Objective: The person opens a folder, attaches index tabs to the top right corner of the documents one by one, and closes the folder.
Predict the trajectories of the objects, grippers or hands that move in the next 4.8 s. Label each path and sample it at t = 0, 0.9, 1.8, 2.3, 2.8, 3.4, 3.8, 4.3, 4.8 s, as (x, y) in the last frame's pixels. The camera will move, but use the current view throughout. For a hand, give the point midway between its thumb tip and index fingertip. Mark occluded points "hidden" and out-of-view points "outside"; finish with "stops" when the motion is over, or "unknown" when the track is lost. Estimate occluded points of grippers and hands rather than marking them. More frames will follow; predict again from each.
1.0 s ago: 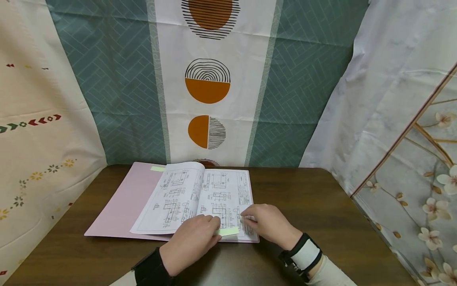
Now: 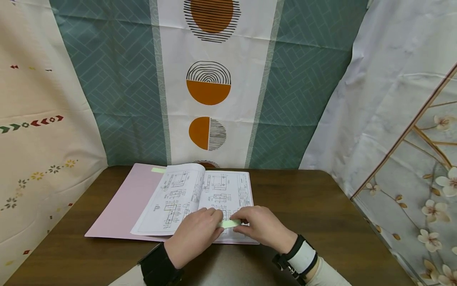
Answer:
right hand: (230, 228) (231, 226) (232, 222) (234, 220) (233, 218) stops

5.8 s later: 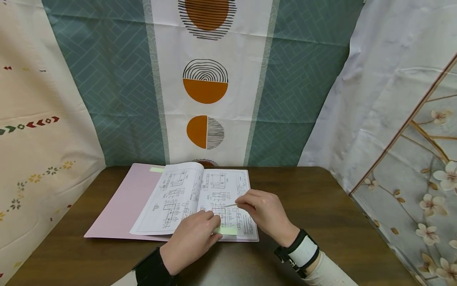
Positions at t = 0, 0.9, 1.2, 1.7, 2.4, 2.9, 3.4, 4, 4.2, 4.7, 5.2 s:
pad of green sticky tabs: (226, 230) (225, 250) stops
green index tab: (231, 205) (232, 204) (232, 205) (232, 206) (236, 203) (247, 193) (250, 184) (248, 177) (247, 174) stops
left hand: (217, 235) (217, 251) (215, 255) (216, 250) (209, 226) stops
right hand: (235, 206) (235, 205) (234, 206) (233, 207) (237, 205) (249, 194) (251, 186) (250, 177) stops

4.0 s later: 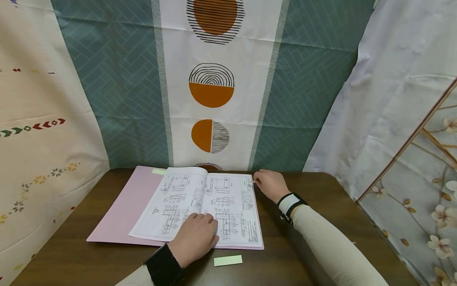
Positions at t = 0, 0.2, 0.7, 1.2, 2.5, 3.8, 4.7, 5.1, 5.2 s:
left hand: (213, 234) (213, 234) (214, 234) (214, 234) (215, 233) (238, 199) (248, 191) stops

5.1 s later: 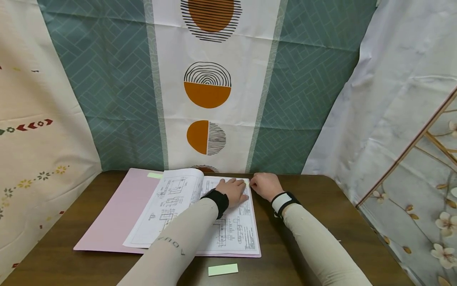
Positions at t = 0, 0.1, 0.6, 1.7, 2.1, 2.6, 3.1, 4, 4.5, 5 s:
left hand: (245, 191) (244, 190) (244, 193) (234, 205) (225, 229) (222, 247) (222, 251) (221, 248) (220, 245) (219, 239)
right hand: (249, 185) (249, 185) (249, 185) (250, 196) (249, 209) (250, 226) (252, 237) (252, 237) (254, 234) (249, 245)

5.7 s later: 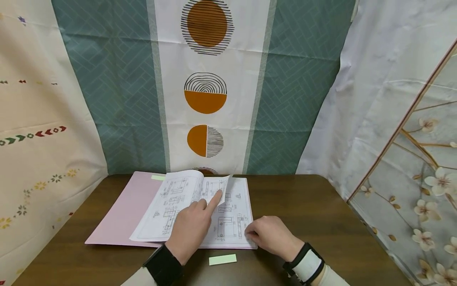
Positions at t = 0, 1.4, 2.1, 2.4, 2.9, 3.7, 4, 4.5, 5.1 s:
green index tab: (231, 176) (191, 163) (180, 161) hidden hidden hidden hidden hidden hidden
technical drawing page: (214, 197) (184, 201) (171, 204) stops
left hand: (212, 206) (182, 217) (177, 218) (176, 223) (198, 225) (215, 253) (219, 263) (215, 267) (214, 263)

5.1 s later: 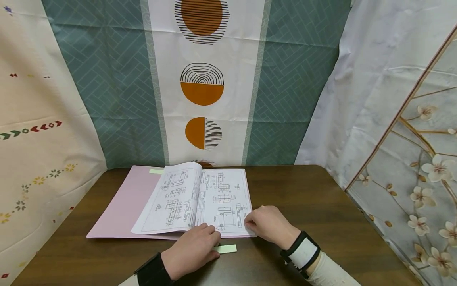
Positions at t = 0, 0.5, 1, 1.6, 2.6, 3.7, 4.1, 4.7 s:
pad of green sticky tabs: (224, 249) (225, 242) (227, 235) (224, 219) (226, 219) (229, 222) stops
left hand: (215, 253) (216, 246) (218, 238) (215, 224) (220, 223) (220, 225) (220, 226) (220, 229)
right hand: (244, 227) (245, 227) (245, 226) (240, 218) (229, 220) stops

